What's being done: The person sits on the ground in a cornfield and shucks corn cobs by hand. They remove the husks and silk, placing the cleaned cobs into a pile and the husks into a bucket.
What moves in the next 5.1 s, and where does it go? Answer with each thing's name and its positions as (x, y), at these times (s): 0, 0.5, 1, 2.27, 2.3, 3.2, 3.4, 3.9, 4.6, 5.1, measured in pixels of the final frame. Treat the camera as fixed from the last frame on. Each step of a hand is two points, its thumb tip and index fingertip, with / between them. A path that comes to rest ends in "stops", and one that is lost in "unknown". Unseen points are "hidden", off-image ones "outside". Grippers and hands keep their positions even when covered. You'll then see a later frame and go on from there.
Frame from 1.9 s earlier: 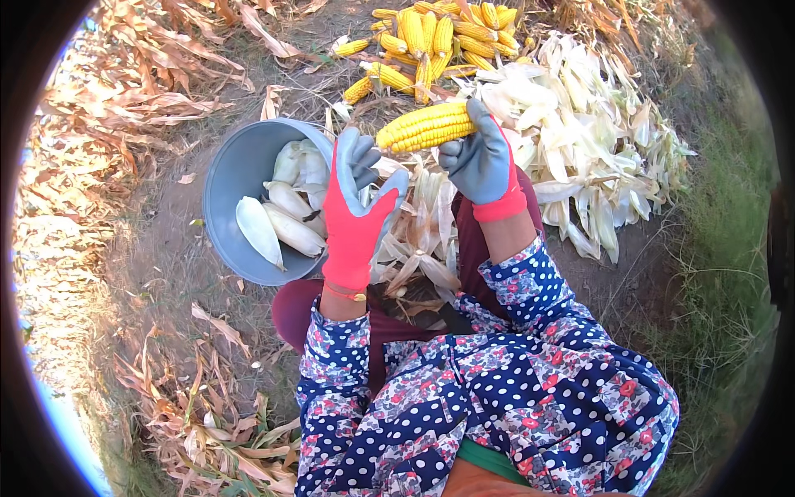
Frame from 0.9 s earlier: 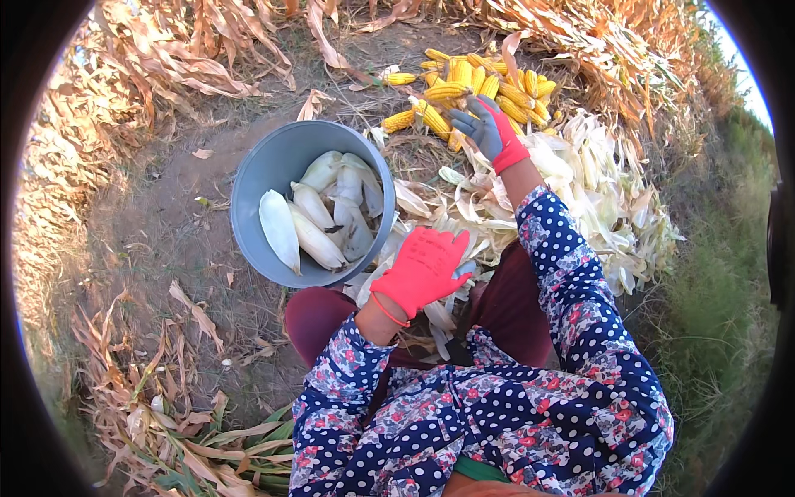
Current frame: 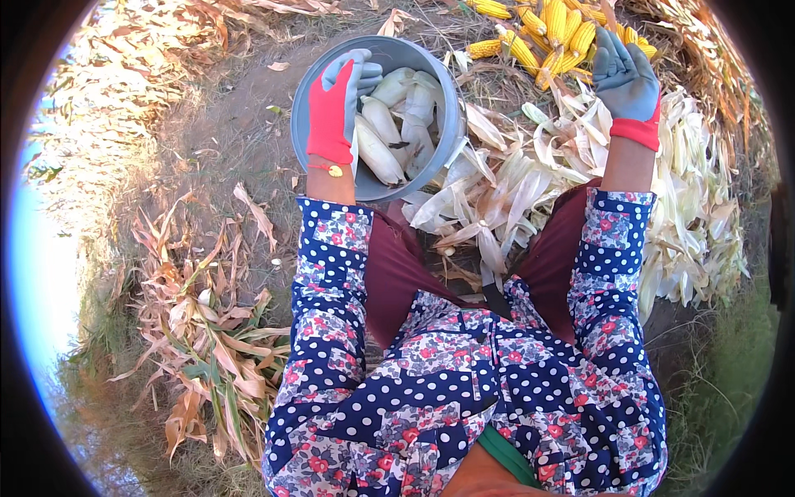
large ear of corn with pale husk: (376, 150) (378, 160) (383, 152) (450, 69) (449, 68) (385, 75) (350, 97) (405, 97) (418, 107) (388, 96)
broad pale husk leaf: hidden hidden hidden hidden hidden (538, 87) (523, 71) (440, 42) (453, 57) (631, 109)
left hand: (365, 60)/(373, 58) (363, 163)/(373, 135) (380, 167)/(390, 138) (463, 91)/(466, 74) (461, 92)/(465, 74) (385, 73)/(398, 63) (317, 86)/(344, 76) (391, 69)/(409, 66) (380, 78)/(439, 69) (340, 73)/(395, 59)
right hand: (637, 51)/(610, 32) (632, 56)/(605, 36) (642, 58)/(617, 37) (466, 146)/(488, 83) (468, 148)/(485, 84) (594, 67)/(562, 44) (590, 68)/(552, 42) (460, 116)/(458, 83) (539, 97)/(533, 101) (658, 110)/(672, 111)

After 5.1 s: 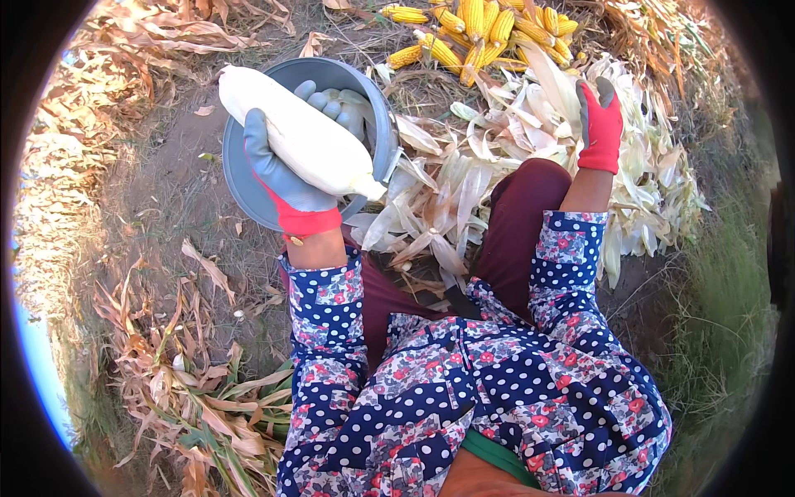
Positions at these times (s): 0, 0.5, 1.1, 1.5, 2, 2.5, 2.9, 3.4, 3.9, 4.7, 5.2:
large ear of corn with pale husk: (298, 132) (322, 113) (342, 87) (424, 99) (425, 106) (411, 115) (289, 118) (271, 121) (257, 126) (289, 106) (409, 123)
narrow pale husk strip: hidden hidden hidden hidden hidden (451, 114) (421, 158) (424, 190) (364, 159) (393, 174) hidden
left hand: (249, 115)/(305, 87) (323, 107)/(347, 89) (389, 119)/(361, 93) (425, 156)/(380, 102) (407, 158)/(371, 100) (401, 125)/(415, 115) (239, 122)/(302, 91) (256, 116)/(280, 104) (288, 113)/(283, 108) (297, 121)/(296, 97) (408, 134)/(403, 111)
right hand: (583, 79)/(597, 77) (395, 175)/(389, 119) (411, 176)/(405, 108) (479, 78)/(468, 59) (487, 82)/(470, 75) (502, 77)/(477, 71) (524, 103)/(499, 123) (404, 126)/(391, 117) (347, 184)/(372, 102) (403, 202)/(376, 159) (397, 84)/(393, 59)

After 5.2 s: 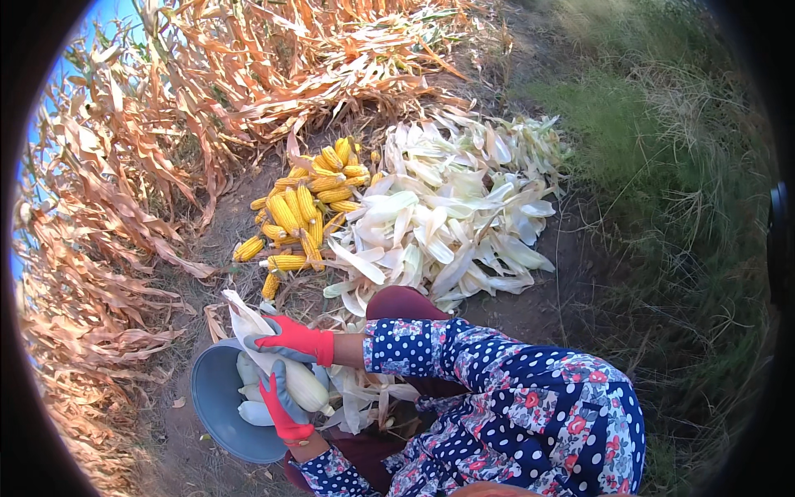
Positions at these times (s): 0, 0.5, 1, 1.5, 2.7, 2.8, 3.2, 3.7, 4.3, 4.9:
large ear of corn with pale husk: (278, 358) (278, 306) (274, 317) (258, 339) (245, 372) (244, 371) (247, 370) (237, 367) (245, 352) (274, 325)
bunch of pale husk leaves: hidden hidden hidden (257, 291) (223, 316) (229, 314) (236, 291) (241, 271) hidden hidden
left hand: (279, 367)/(273, 350) (302, 349)/(271, 327) (305, 355)/(273, 337) (285, 346)/(254, 342) (213, 374)/(226, 357) (218, 369)/(231, 352) (242, 365)/(243, 349) (218, 366)/(234, 342) (231, 357)/(227, 343) (219, 369)/(221, 365)
right hand: (250, 346)/(243, 326) (286, 263)/(263, 280) (264, 296)/(252, 303) (257, 310)/(257, 306) (246, 363)/(236, 362) (242, 353)/(234, 357) (251, 361)/(251, 367) (261, 283)/(257, 300) (244, 326)/(232, 323) (262, 300)/(253, 297)

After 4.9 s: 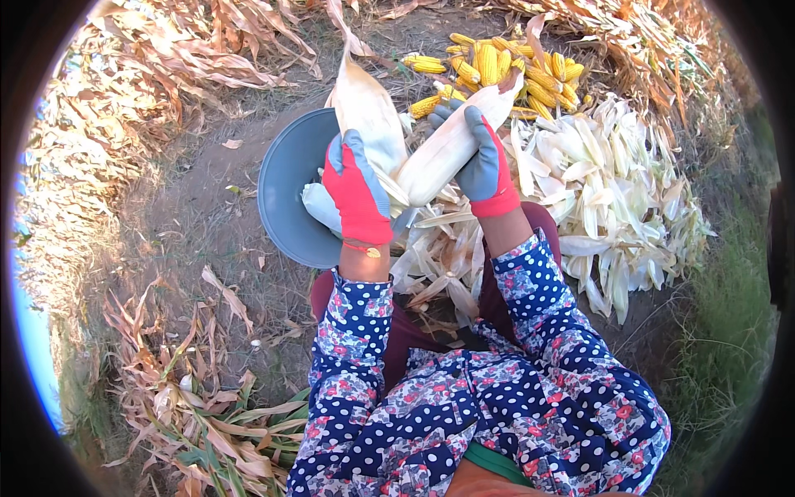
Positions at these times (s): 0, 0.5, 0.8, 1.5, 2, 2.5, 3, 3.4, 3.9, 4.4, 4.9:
large ear of corn with pale husk: (455, 144) (486, 118) (413, 152) (452, 212) (449, 224) (385, 174) (433, 170) (516, 169) (493, 162) (485, 166) (454, 171)
broad pale husk leaf: (366, 114) (359, 54) (259, 152) (527, 119) (500, 171) hidden hidden hidden hidden hidden hidden
left hand: (350, 135)/(348, 133) (425, 148)/(427, 136) (334, 130)/(361, 120) (472, 184)/(449, 151) (452, 211)/(475, 175) (359, 144)/(363, 120) (460, 213)/(413, 127) (469, 178)/(509, 218) (473, 186)/(478, 191) (467, 189)/(466, 181) (439, 170)/(463, 165)
right hand: (475, 113)/(454, 102) (529, 111)/(510, 99) (421, 180)/(418, 127) (462, 136)/(466, 104) (527, 124)/(541, 124) (644, 146)/(605, 98) (486, 131)/(441, 126) (577, 127)/(519, 98) (532, 119)/(490, 101) (488, 139)/(479, 117) (549, 129)/(478, 104)

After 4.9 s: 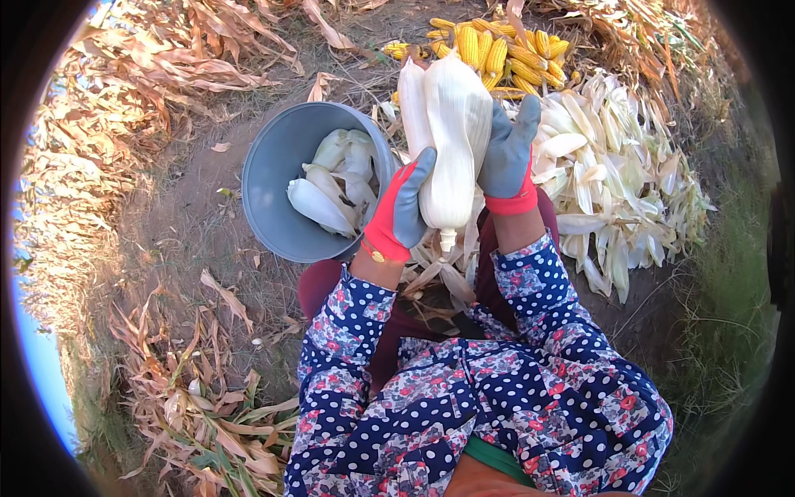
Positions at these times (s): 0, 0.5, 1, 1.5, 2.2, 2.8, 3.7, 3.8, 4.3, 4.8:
large ear of corn with pale husk: (437, 152) (354, 139) (382, 139) (389, 129) (462, 143) (460, 137) (407, 126) (389, 129) (294, 148) (366, 122)
long cream husk leaf: (458, 118) (477, 121) (503, 87) hidden hidden hidden hidden hidden hidden hidden
tuft of brown corn silk: hidden hidden hidden hidden hidden hidden (373, 67) (339, 66) (206, 129) (316, 46)
left hand: (421, 152)/(447, 145) (340, 122)/(364, 115) (369, 127)/(393, 117) (373, 130)/(425, 123) (464, 173)/(469, 164) (452, 187)/(418, 134) (415, 148)/(429, 132) (372, 133)/(412, 127) (262, 147)/(298, 124) (329, 134)/(354, 122)
right hand: (533, 103)/(458, 82) (457, 154)/(444, 127) (474, 117)/(430, 143) (646, 137)/(609, 84) (467, 114)/(458, 102) (516, 96)/(499, 89) (492, 120)/(482, 110) (484, 122)/(485, 133) (426, 172)/(427, 163) (387, 205)/(408, 140)

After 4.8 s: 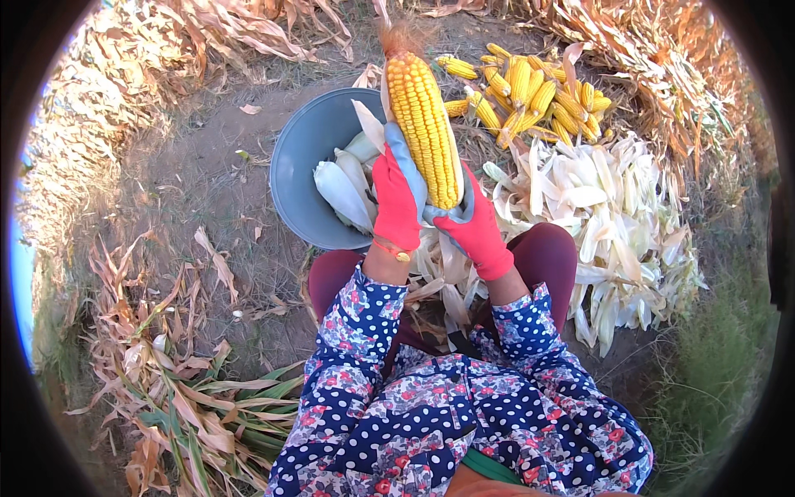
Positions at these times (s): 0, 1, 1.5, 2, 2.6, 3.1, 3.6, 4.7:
large ear of corn with pale husk: (425, 129) (409, 183) (422, 185) (467, 199) (579, 136) (602, 139) (506, 159) (477, 207)
tuft of brown corn silk: (399, 40) (330, 111) (346, 137) (384, 149) (425, 178) hidden hidden hidden
left hand: (389, 129)/(411, 124) (321, 119)/(388, 107) (336, 133)/(363, 137) (373, 137)/(383, 157) (416, 144)/(418, 203) (498, 267)/(511, 219) (483, 199)/(472, 167) (471, 171)/(496, 181)
right hand: (424, 214)/(456, 157) (459, 257)/(450, 191) (465, 255)/(453, 193) (453, 244)/(479, 165) (626, 115)/(586, 98) (619, 116)/(620, 112) (531, 127)/(502, 124) (598, 184)/(520, 135)

